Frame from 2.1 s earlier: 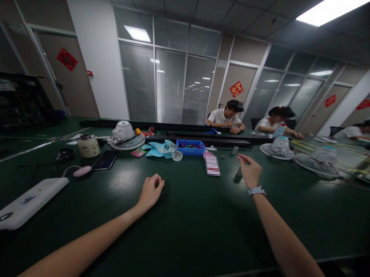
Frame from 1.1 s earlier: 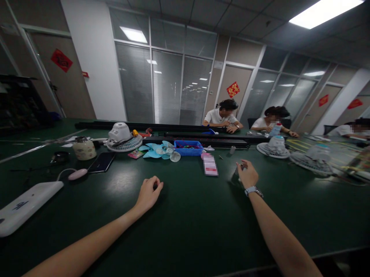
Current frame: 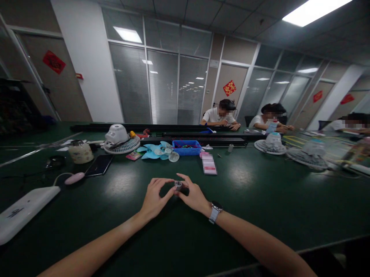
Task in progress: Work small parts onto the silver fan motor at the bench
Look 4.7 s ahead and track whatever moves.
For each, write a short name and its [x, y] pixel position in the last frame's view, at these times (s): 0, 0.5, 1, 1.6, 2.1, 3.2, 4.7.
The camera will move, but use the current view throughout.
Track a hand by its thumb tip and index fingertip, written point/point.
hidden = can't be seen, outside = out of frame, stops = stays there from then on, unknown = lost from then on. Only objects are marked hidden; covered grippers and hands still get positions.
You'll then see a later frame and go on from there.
silver cylindrical fan motor: [177, 189] [177, 191] [189, 179] [235, 167] [233, 169] [233, 169] [194, 172]
left hand: [172, 189]/[173, 184] [175, 183]/[176, 182] [169, 191]/[170, 189] [161, 183]/[166, 180] [155, 184]/[157, 193] stops
right hand: [176, 194]/[177, 173] [174, 198]/[174, 175] [188, 182]/[188, 167] [233, 165]/[238, 160] [175, 198]/[168, 186] [237, 161]/[238, 159] [192, 177]/[195, 169]

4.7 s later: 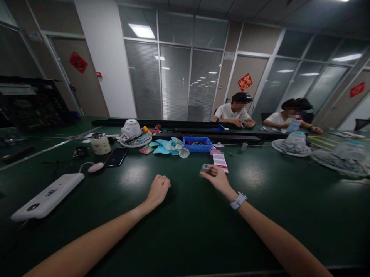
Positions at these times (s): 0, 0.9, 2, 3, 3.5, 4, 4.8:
silver cylindrical fan motor: [205, 169] [186, 185] [246, 161] [246, 171] stops
left hand: [168, 180]/[169, 189] [185, 181]/[187, 177] [179, 186]/[180, 182] [166, 179]/[169, 187] stops
right hand: [203, 174]/[205, 167] [183, 190]/[184, 181] [239, 160]/[245, 158] [181, 192]/[173, 188] [239, 155]/[236, 151] [252, 159]/[250, 156] [251, 161]/[249, 159]

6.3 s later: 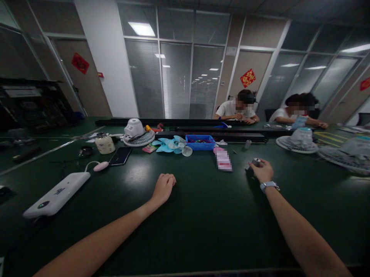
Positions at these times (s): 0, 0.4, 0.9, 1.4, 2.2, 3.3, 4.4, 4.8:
silver cylindrical fan motor: [254, 166] [206, 164] [187, 182] [188, 180] [257, 167] [256, 168] [256, 168] [259, 165]
left hand: [172, 178]/[173, 187] [181, 179]/[183, 172] [187, 177]/[188, 174] [180, 184]/[180, 181] [171, 173]/[175, 173] [171, 174]/[175, 175] stops
right hand: [250, 162]/[259, 159] [205, 167]/[208, 158] [184, 188]/[187, 179] [187, 185]/[189, 177] [253, 160]/[264, 156] [260, 157]/[260, 156] [262, 158]/[261, 155] [256, 160]/[260, 157]

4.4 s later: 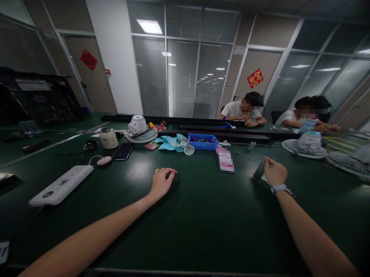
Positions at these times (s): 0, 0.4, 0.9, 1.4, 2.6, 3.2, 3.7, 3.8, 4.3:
silver cylindrical fan motor: [260, 171] [263, 168] [230, 167] [190, 188] [250, 163] [258, 173] stops
left hand: [173, 172]/[177, 174] [173, 173]/[177, 174] [182, 176]/[185, 171] [187, 183]/[191, 177] [181, 180]/[181, 176] [171, 178]/[178, 177] stops
right hand: [267, 160]/[266, 158] [260, 163]/[264, 160] [225, 166]/[231, 152] [188, 192]/[187, 169] [244, 162]/[248, 155] [197, 185]/[193, 172] [197, 183]/[189, 180] [216, 171]/[209, 167] [264, 163]/[262, 159]

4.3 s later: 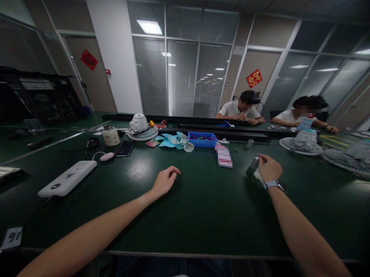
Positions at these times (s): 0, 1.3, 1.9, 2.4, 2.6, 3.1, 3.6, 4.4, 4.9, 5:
silver cylindrical fan motor: [253, 167] [256, 165] [189, 182] [189, 181] [189, 181] [256, 156] [256, 161] [257, 168] stops
small dark metal part: hidden hidden hidden [186, 170] [184, 180] [184, 181] [184, 181] hidden hidden hidden
left hand: [175, 173]/[180, 174] [177, 175]/[181, 174] [188, 178]/[191, 173] [184, 172]/[185, 170] [183, 179]/[184, 178] [182, 174]/[182, 171] [177, 170]/[178, 169] stops
right hand: [261, 158]/[259, 155] [251, 160]/[255, 160] [187, 186]/[186, 176] [186, 188]/[186, 175] [186, 188]/[186, 175] [248, 154]/[254, 152] [237, 158]/[250, 149] [225, 160]/[222, 157] [263, 160]/[262, 159] [263, 160]/[262, 159]

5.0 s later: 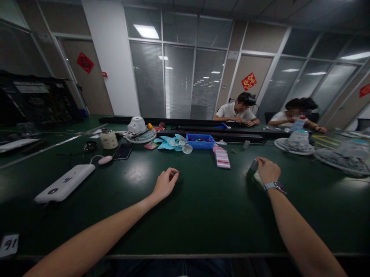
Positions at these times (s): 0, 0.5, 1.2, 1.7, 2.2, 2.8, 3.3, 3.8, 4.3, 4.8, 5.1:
silver cylindrical fan motor: [253, 168] [253, 168] [256, 166] [249, 169] [249, 170] [235, 175] [229, 171] [187, 177] [186, 179] [196, 174] [252, 162]
small dark metal part: hidden hidden hidden hidden hidden hidden hidden hidden [183, 168] [180, 184] [177, 182]
left hand: [177, 174]/[178, 173] [177, 173]/[178, 173] [177, 174]/[178, 174] [176, 173]/[176, 172] [167, 167]/[166, 168] [168, 168]/[167, 168] [169, 168]/[168, 168] [182, 173]/[183, 167] [181, 170]/[182, 168] [179, 182]/[177, 176] [173, 170]/[174, 169]
right hand: [258, 159]/[258, 159] [259, 158]/[259, 158] [252, 162]/[262, 155] [244, 167]/[251, 159] [245, 167]/[253, 159] [230, 174]/[230, 167] [227, 175]/[225, 167] [185, 180]/[182, 174] [183, 185]/[183, 176] [194, 177]/[195, 170] [245, 161]/[250, 159]

